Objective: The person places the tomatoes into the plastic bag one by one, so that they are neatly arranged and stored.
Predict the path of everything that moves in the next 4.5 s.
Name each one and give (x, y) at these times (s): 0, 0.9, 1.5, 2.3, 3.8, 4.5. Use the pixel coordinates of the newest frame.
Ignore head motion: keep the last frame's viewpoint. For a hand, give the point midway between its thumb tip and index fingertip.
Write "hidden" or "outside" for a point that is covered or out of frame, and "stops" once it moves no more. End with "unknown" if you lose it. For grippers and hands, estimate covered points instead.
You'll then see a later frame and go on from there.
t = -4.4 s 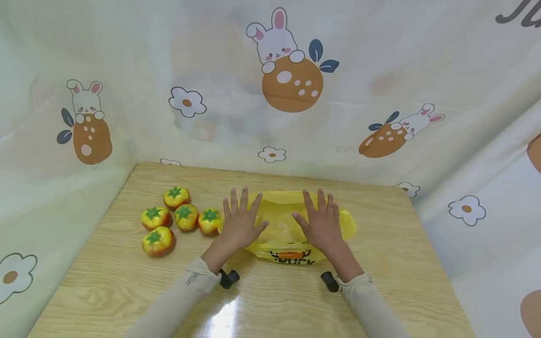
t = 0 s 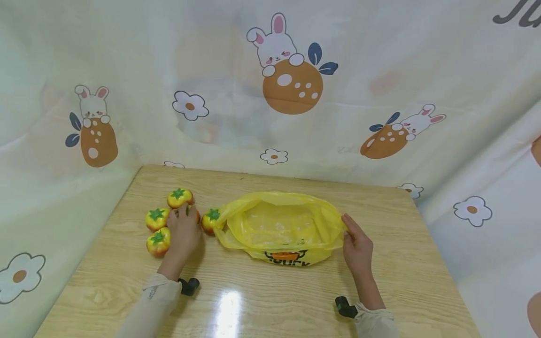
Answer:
yellow-red tomato: (189, 217) (193, 208) (217, 197) (253, 212) stops
left hand: (210, 217) (206, 205) (227, 194) (263, 210) stops
right hand: (352, 222) (351, 225) (351, 226) (348, 226) (348, 231) (347, 233)

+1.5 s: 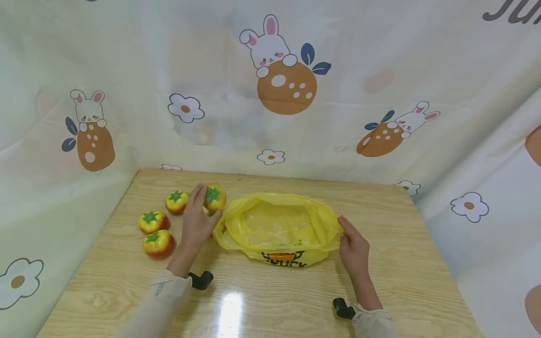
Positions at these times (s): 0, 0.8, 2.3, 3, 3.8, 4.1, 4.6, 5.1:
yellow-red tomato: (214, 198) (250, 213) stops
left hand: (225, 196) (261, 211) (258, 204) (259, 208) (238, 207) (212, 212) (223, 213) (227, 215)

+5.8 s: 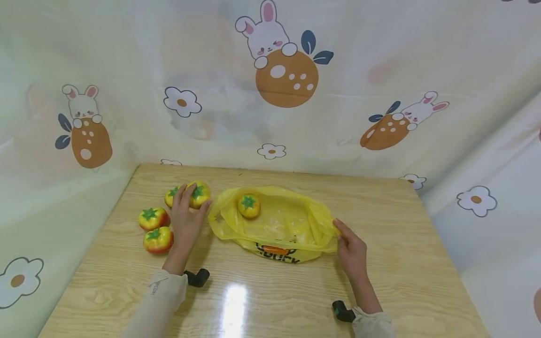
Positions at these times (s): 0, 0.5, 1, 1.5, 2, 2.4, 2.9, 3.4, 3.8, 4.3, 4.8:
yellow-red tomato: (199, 195) (218, 190) (247, 200) (268, 211) (270, 213) (275, 205) stops
left hand: (215, 192) (235, 189) (264, 199) (285, 210) (285, 210) (289, 204) (286, 201) (284, 202) (264, 199) (195, 216) (183, 229)

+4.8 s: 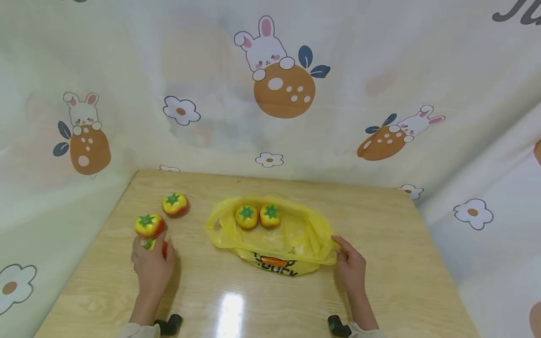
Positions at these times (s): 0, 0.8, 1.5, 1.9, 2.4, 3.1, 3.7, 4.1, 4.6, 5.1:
yellow-red tomato: (156, 248) (164, 247) (163, 236) (184, 211) (222, 202) (258, 203) (272, 211) (280, 211) (283, 207) (286, 211)
left hand: (180, 237) (176, 241) (176, 234) (196, 212) (232, 201) (267, 200) (283, 207) (292, 209) (294, 205) (296, 208)
right hand: (344, 241) (343, 239) (342, 239) (344, 235) (337, 231) (337, 227) (334, 226) (336, 226) (335, 229) (333, 230)

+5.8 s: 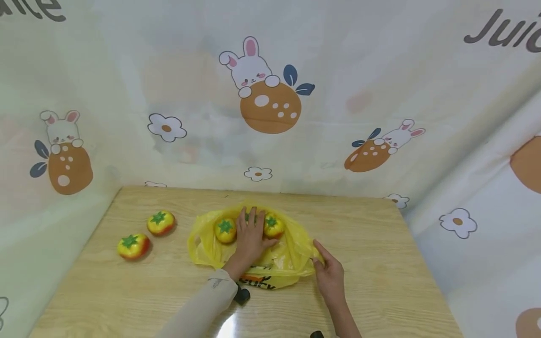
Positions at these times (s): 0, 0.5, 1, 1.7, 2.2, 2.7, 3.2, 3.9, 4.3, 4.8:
yellow-red tomato: (134, 247) (134, 247) (134, 247) (134, 247) (136, 245) (143, 225) (204, 228) (227, 238) (228, 244) (228, 247)
left hand: (281, 224) (258, 226) (240, 230) (153, 228) (155, 236) (162, 221) (219, 226) (242, 236) (242, 242) (242, 243)

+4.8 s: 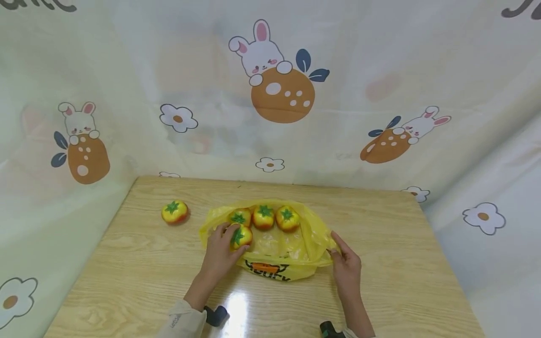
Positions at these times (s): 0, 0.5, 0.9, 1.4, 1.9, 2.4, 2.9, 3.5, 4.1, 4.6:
yellow-red tomato: (175, 212) (175, 212) (175, 212) (175, 212) (175, 212) (175, 212) (176, 212) (178, 212) (170, 198) (193, 200)
left hand: (254, 234) (254, 235) (248, 232) (225, 227) (205, 224) (200, 217) (196, 210) (189, 209) (183, 198) (205, 200)

